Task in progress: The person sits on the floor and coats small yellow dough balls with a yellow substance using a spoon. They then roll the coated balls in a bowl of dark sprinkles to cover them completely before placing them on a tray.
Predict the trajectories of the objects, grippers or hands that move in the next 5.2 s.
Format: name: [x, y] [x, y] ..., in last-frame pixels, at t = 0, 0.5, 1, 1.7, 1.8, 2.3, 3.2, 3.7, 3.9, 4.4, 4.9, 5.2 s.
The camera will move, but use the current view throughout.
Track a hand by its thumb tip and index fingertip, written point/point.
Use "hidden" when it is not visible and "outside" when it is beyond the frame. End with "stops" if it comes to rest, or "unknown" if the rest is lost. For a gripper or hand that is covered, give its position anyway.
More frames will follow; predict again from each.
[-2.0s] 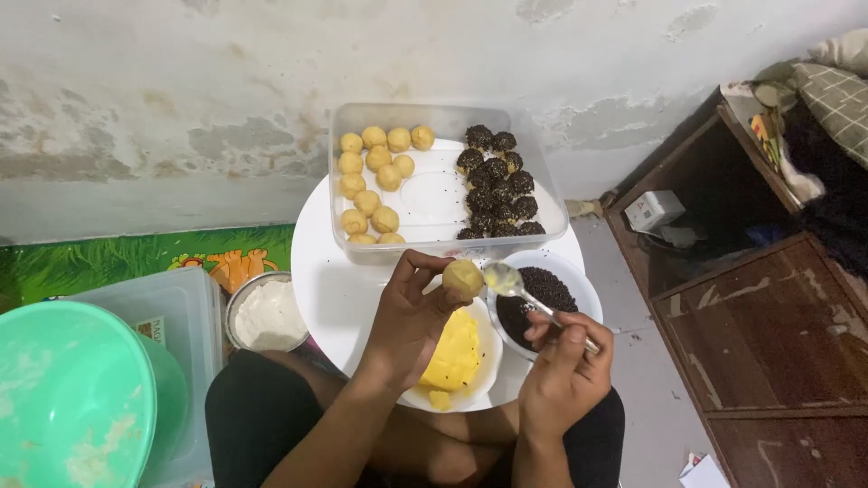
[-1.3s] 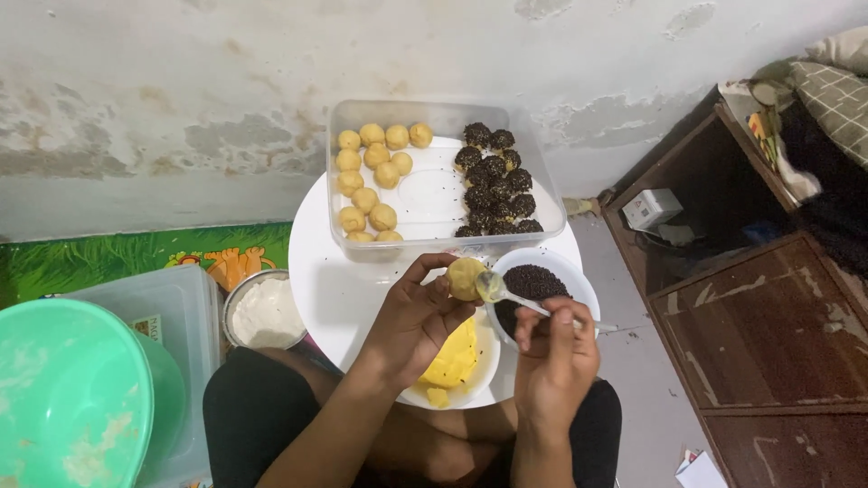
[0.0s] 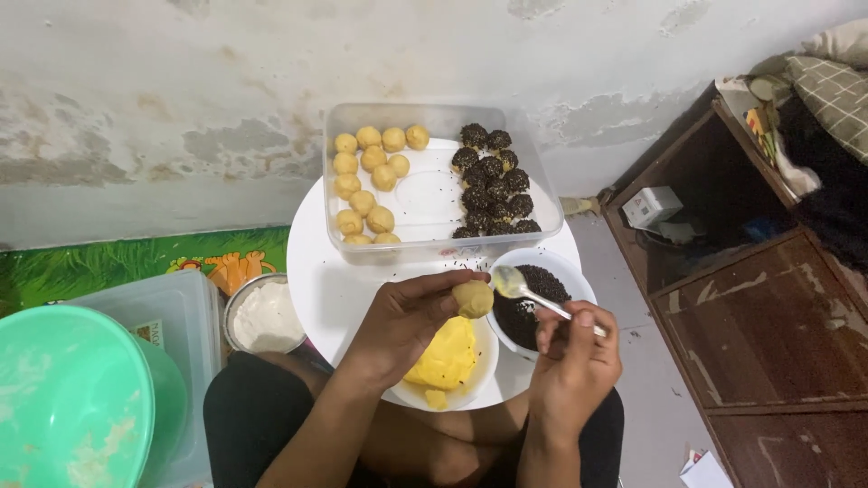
metal spoon with yellow smears: [547, 302] [534, 312] [546, 309] [544, 320] [557, 312] [550, 309] [538, 305] [538, 308] [529, 324] [529, 329] [542, 312] [537, 323]
left hand: [460, 300]/[474, 274] [456, 299]/[474, 275] [456, 299]/[472, 276] [449, 296]/[464, 271] [453, 299]/[469, 275] [458, 298]/[468, 275] [455, 297]/[468, 274] [450, 300]/[474, 280] [442, 297]/[467, 280] stops
right hand: [581, 312]/[571, 310] [574, 325]/[560, 320] [580, 313]/[571, 312] [581, 317]/[576, 322] [596, 314]/[584, 317] [587, 310]/[573, 314] [587, 309]/[568, 312] [582, 311]/[563, 313] [575, 314]/[554, 326] [577, 323]/[557, 334] [583, 323]/[569, 322] [578, 328]/[562, 330]

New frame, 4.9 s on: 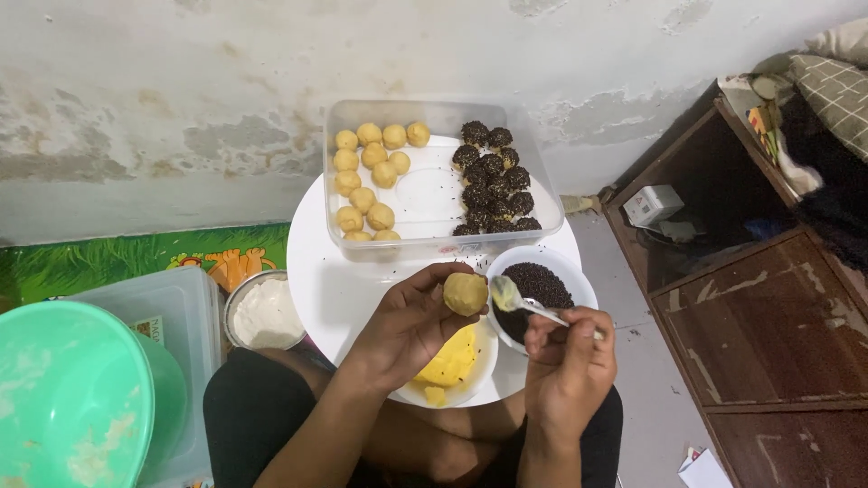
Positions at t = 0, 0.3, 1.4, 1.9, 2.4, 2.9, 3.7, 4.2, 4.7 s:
yellow dough ball: [465, 293] [462, 288] [458, 271] [459, 271] [455, 268] [459, 269] [460, 270] [460, 268] [453, 263]
metal spoon with yellow smears: [541, 310] [537, 321] [515, 317] [520, 305] [534, 300] [520, 316] [529, 303] [516, 308] [525, 296]
left hand: [441, 295]/[465, 273] [442, 293]/[462, 270] [441, 286]/[430, 277] [450, 291]/[434, 277] [437, 280]/[430, 273] [435, 277]/[449, 251] [445, 286]/[442, 261] [445, 286]/[440, 261] [431, 271]/[439, 254]
right hand: [583, 321]/[568, 321] [577, 326]/[561, 328] [557, 328]/[543, 326] [557, 322]/[543, 316] [573, 321]/[558, 314] [561, 321]/[547, 324] [568, 320]/[554, 315] [553, 317]/[536, 317] [565, 316]/[551, 310]

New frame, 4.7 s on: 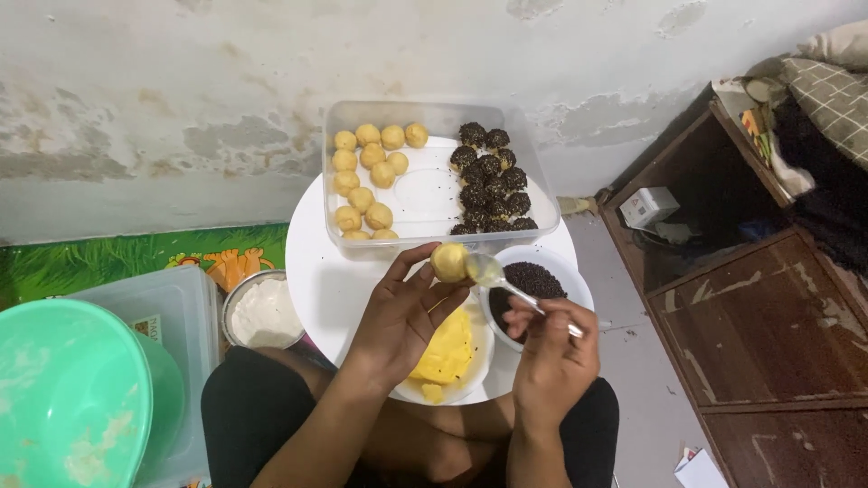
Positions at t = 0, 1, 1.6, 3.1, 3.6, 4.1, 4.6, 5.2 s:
yellow dough ball: [450, 262] [463, 279] [452, 269] [439, 268] stops
metal spoon with yellow smears: [521, 294] [532, 282] [518, 312] [502, 282] [492, 304] [509, 296] [492, 290] [496, 300]
left hand: [428, 269]/[436, 253] [441, 290]/[452, 259] [428, 279]/[440, 255] [434, 282]/[425, 266] [432, 282]/[419, 265] [434, 286]/[421, 271] [437, 288]/[425, 275] [424, 279]/[412, 265]
right hand: [559, 313]/[546, 308] [568, 291]/[554, 289] [561, 314]/[544, 316] [537, 297]/[525, 293] [535, 313]/[522, 311] [549, 311]/[538, 307] [530, 304]/[517, 301] [538, 331]/[530, 322]

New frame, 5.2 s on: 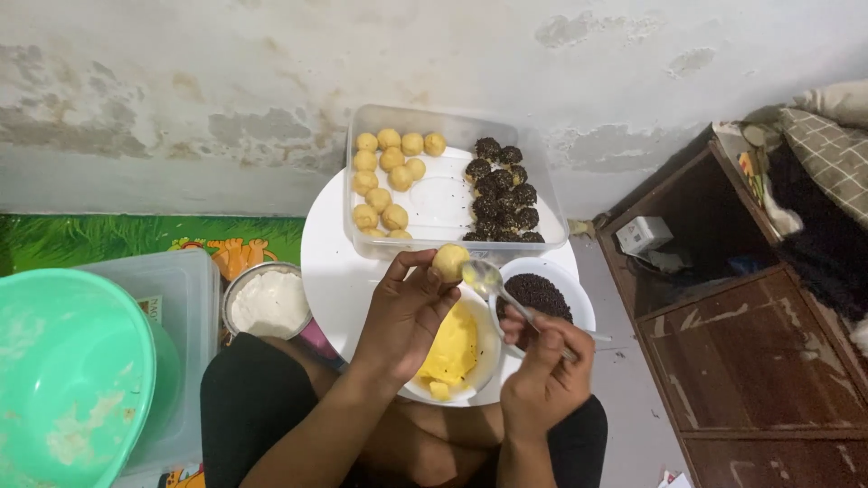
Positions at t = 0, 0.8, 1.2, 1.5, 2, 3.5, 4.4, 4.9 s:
metal spoon with yellow smears: [511, 301] [503, 287] [497, 290] [498, 286] [492, 291] [520, 279] [503, 281] [514, 282]
right hand: [550, 333]/[542, 324] [528, 331]/[523, 315] [524, 331]/[518, 315] [518, 335]/[512, 317] [507, 342]/[504, 326] [555, 300]/[539, 292] [543, 303]/[527, 295] [554, 302]/[539, 296]

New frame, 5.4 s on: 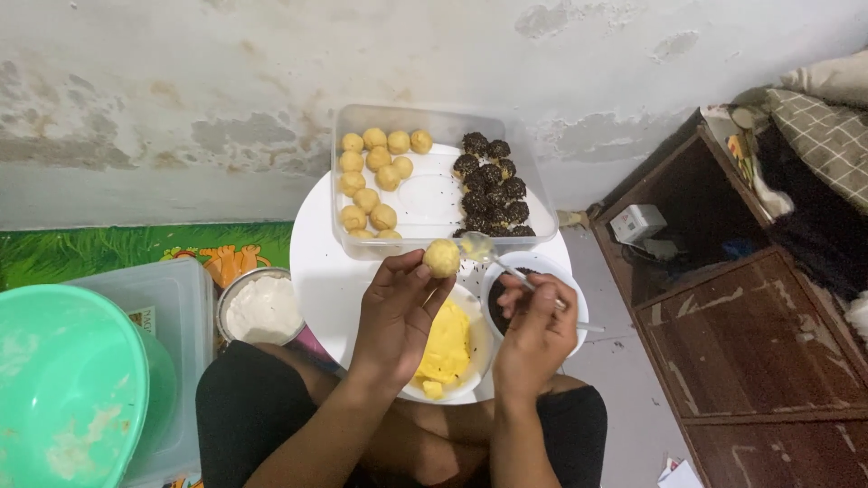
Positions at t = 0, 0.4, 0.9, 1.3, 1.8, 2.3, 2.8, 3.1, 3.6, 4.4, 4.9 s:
left hand: [423, 273]/[418, 259] [429, 274]/[423, 258] [433, 277]/[431, 262] [422, 265]/[432, 256] [428, 269]/[435, 261] [425, 269]/[423, 262] stops
right hand: [548, 285]/[530, 281] [569, 278]/[547, 276] [550, 276]/[531, 276] [560, 290]/[544, 290] [540, 294]/[525, 291] [563, 287]/[542, 281] [543, 288]/[521, 284] [545, 287]/[526, 281] [540, 287]/[521, 283] [562, 288]/[541, 283] [548, 282]/[531, 278]

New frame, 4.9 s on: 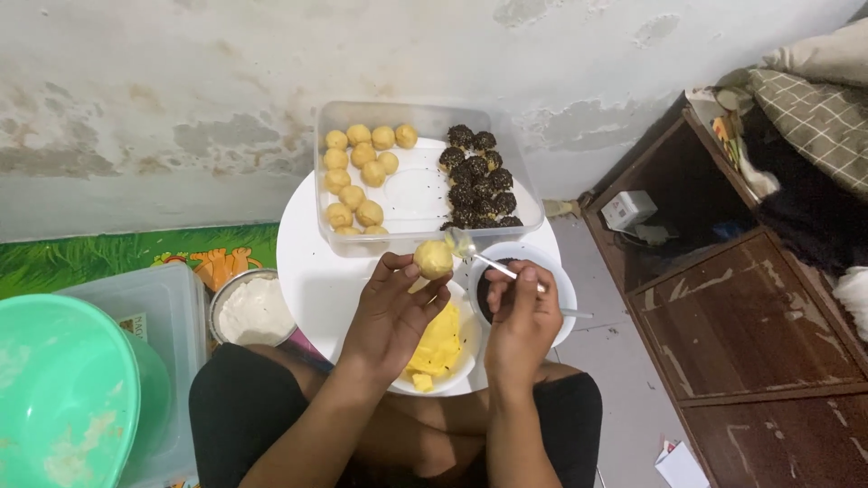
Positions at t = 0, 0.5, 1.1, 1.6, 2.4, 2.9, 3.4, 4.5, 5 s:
yellow dough ball: [433, 259] [437, 263] [428, 257] [436, 254] [502, 257] [507, 256] [505, 256] [531, 281] [531, 281]
metal spoon with yellow smears: [495, 266] [499, 271] [521, 273] [450, 350] stops
metal sprinkle spoon: [548, 309] [548, 309] [548, 309] [548, 309] [543, 300] [547, 291] [567, 289] [584, 268] [585, 264]
left hand: [415, 265]/[407, 262] [413, 266]/[413, 262] [403, 263]/[403, 260] [417, 263]/[422, 247] [484, 255]/[496, 248] [493, 262]/[500, 247] [499, 272]/[498, 249] [531, 274]/[520, 284] [532, 276]/[519, 283]
right hand: [531, 270]/[515, 267] [532, 274]/[517, 270] [566, 286]/[545, 282] [459, 395]/[463, 332] [548, 298]/[551, 291] [550, 288]/[548, 292] [573, 288]/[571, 289] [597, 264]/[596, 264] [595, 262]/[595, 262]

